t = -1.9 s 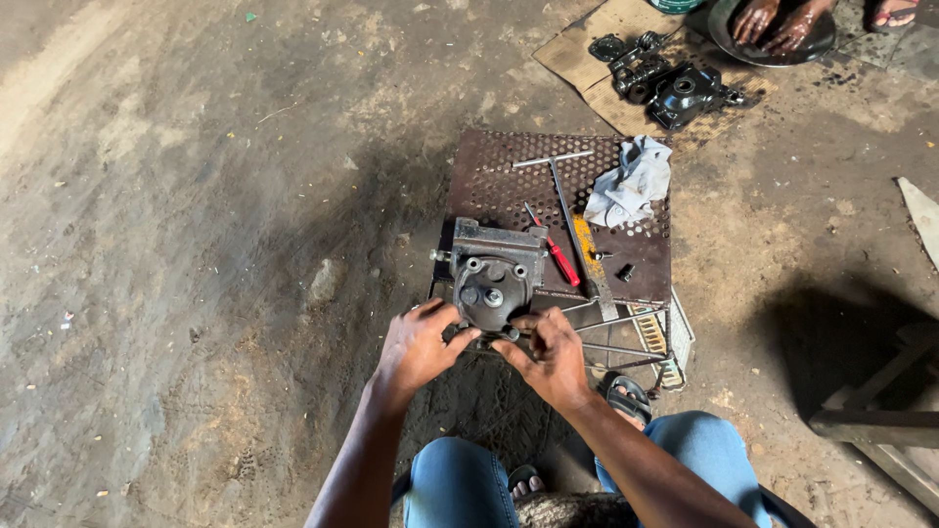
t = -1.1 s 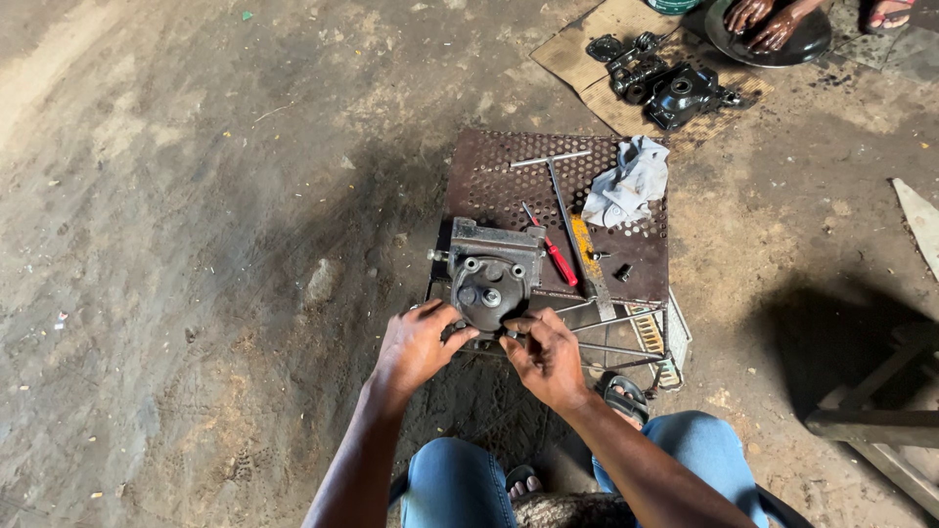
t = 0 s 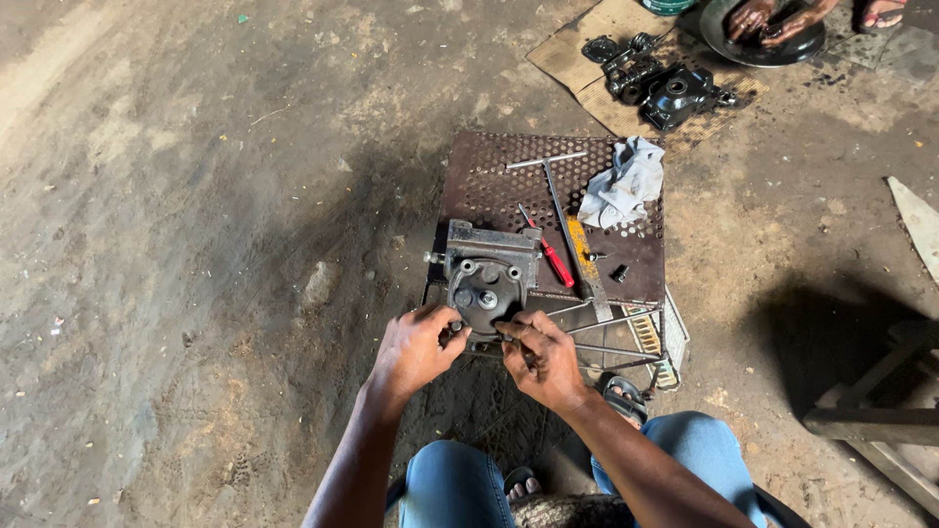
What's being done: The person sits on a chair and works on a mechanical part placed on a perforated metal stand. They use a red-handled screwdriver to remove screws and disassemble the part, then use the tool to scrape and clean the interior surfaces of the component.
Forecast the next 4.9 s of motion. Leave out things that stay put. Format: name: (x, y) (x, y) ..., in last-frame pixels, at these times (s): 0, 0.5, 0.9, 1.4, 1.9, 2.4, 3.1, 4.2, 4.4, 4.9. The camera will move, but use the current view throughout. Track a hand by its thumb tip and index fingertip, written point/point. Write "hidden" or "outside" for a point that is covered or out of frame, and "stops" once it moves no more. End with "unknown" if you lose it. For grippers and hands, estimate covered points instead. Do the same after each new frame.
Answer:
short dark hex bolt: (455, 327) (450, 326) (450, 325) (449, 323) (451, 321) (452, 317) (457, 308) hidden hidden hidden
left hand: (467, 330)/(453, 323) (464, 328)/(454, 322) (461, 327)/(454, 319) (462, 324)/(454, 315) (462, 322)/(455, 315) (460, 321)/(457, 303) (458, 315)/(455, 297) (452, 309)/(457, 297) stops

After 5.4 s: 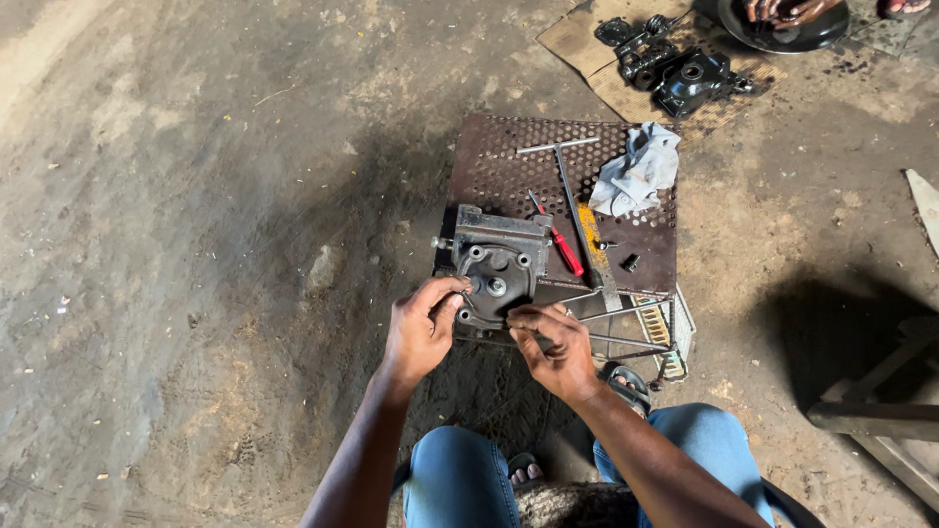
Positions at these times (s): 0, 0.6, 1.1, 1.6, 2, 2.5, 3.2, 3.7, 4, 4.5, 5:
short dark hex bolt: hidden hidden (476, 303) (484, 309) (490, 313) (494, 314) stops
short dark hex bolt: (515, 326) (518, 328) (548, 289) (540, 301) (538, 306) (507, 320) (523, 320) (522, 323) (522, 323) (522, 324) (562, 290)
left hand: (458, 297)/(462, 284) (459, 297)/(462, 286) (467, 301)/(470, 289) (476, 307)/(480, 297) (480, 309)/(485, 298) (488, 312)/(497, 297) (489, 316)/(496, 300) stops
right hand: (513, 331)/(513, 319) (510, 334)/(513, 318) (558, 290)/(551, 269) (552, 295)/(538, 279) (547, 297)/(535, 288) (521, 323)/(515, 312) (534, 308)/(517, 307) (533, 309)/(517, 309) (532, 311)/(522, 308) (534, 315)/(528, 309) (553, 292)/(553, 296)

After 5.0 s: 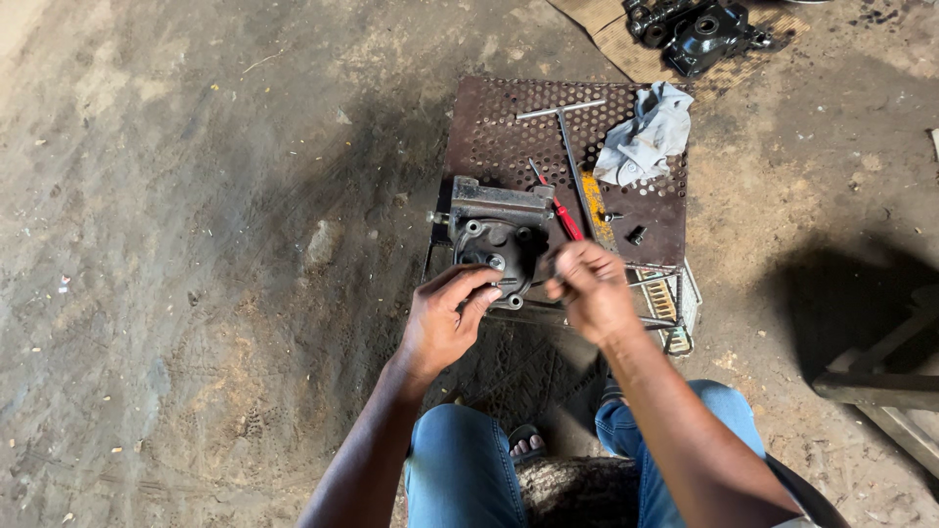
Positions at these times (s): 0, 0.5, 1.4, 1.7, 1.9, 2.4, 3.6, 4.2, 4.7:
red-handled screwdriver: (562, 211) (562, 211) (562, 211) (562, 211) (562, 211) (562, 211) (573, 210) (523, 205) (523, 198)
short dark hex bolt: (571, 255) (609, 221) hidden hidden hidden hidden hidden hidden hidden
left hand: (496, 289)/(496, 272) (495, 287)/(489, 273) (504, 293)/(497, 273) (491, 283)/(483, 259) (514, 308)/(480, 239) (523, 315)/(479, 233) stops
right hand: (561, 258)/(561, 262) (619, 226)/(623, 223) (620, 227)/(617, 222) (626, 234)/(629, 219) (624, 235)/(627, 218) (626, 231)/(629, 215) (584, 249)/(589, 230) (565, 192)/(566, 160) (544, 191)/(553, 159)

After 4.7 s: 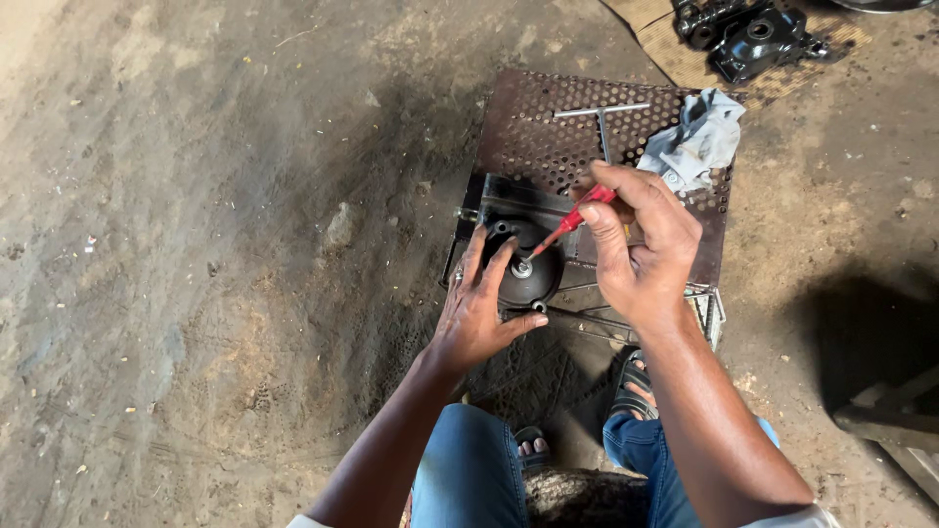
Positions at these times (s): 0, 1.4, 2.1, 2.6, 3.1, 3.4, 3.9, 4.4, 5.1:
red-handled screwdriver: (569, 223) hidden (555, 258) (540, 262) (539, 262) (537, 261) (544, 258) (537, 263) hidden
left hand: (545, 323)/(509, 238) (523, 286)/(519, 252) (542, 321)/(488, 226) stops
right hand: (580, 203)/(593, 170) (506, 275)/(509, 228) (528, 267)/(540, 235) (537, 271)/(545, 241) (535, 274)/(539, 248) (549, 264)/(539, 242) (561, 260)/(549, 235) (548, 272)/(534, 245) (540, 273)/(534, 251)

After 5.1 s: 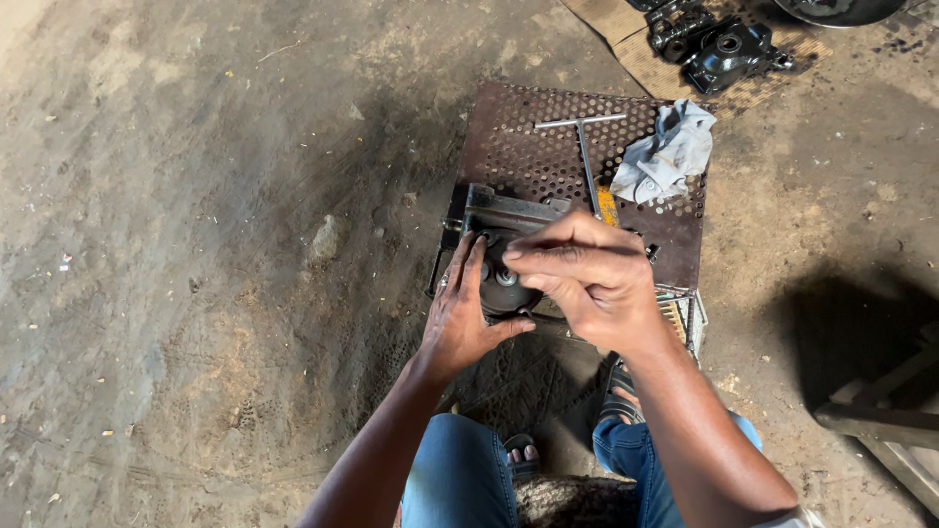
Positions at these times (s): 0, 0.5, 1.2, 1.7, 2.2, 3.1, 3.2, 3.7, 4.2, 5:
left hand: (531, 327)/(475, 235) (530, 327)/(473, 234) (522, 329)/(464, 233) (522, 329)/(464, 232) (576, 458)/(549, 384) (629, 445)/(581, 421) (499, 341)/(460, 335) (517, 330)/(484, 221) stops
right hand: (523, 280)/(516, 258) (527, 280)/(513, 258) (526, 278)/(529, 253) (526, 275)/(527, 251) (537, 255)/(535, 234) (548, 240)/(540, 219) (553, 243)/(541, 221) (545, 252)/(535, 227) (533, 273)/(522, 239) (517, 277)/(513, 246)

